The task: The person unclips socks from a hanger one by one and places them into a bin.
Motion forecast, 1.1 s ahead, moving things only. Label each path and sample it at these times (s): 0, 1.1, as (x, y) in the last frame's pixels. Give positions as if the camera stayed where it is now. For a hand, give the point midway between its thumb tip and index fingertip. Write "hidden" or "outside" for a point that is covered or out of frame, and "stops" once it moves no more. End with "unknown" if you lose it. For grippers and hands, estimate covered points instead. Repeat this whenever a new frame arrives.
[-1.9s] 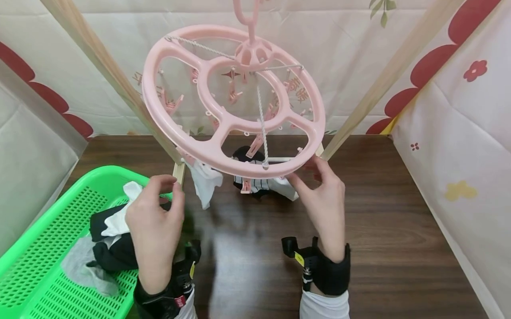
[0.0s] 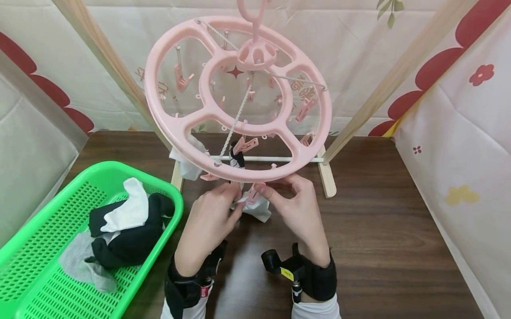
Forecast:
white sock with black Nike logo: (256, 206) (214, 199)
left hand: (247, 203) (197, 194)

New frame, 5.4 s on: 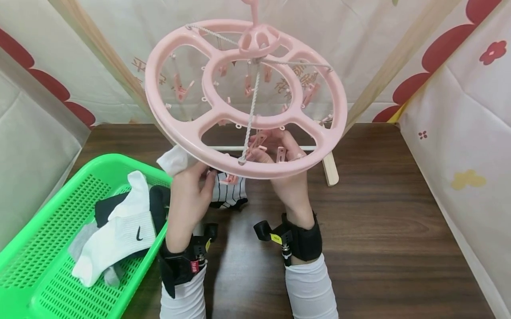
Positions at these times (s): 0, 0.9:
pink round clip hanger: (246, 98) (238, 86)
black and white striped sock: (228, 190) (192, 180)
left hand: (223, 168) (180, 169)

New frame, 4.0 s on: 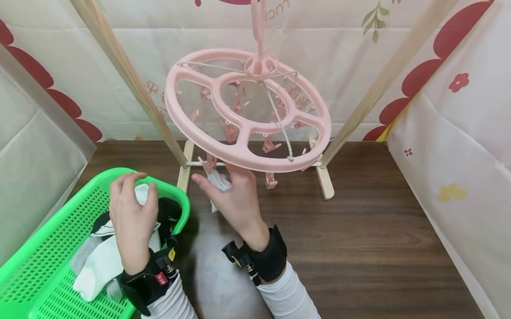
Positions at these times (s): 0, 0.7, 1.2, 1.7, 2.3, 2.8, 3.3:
small plain white sock: (218, 183) (218, 183) (208, 196) (203, 195) (173, 180) (129, 183) (112, 219)
left hand: (159, 180) (207, 183) (209, 184) (201, 186) (162, 182) (109, 189) (67, 208)
right hand: (209, 165) (213, 159) (215, 160) (216, 164) (233, 161) (237, 157) (242, 156)

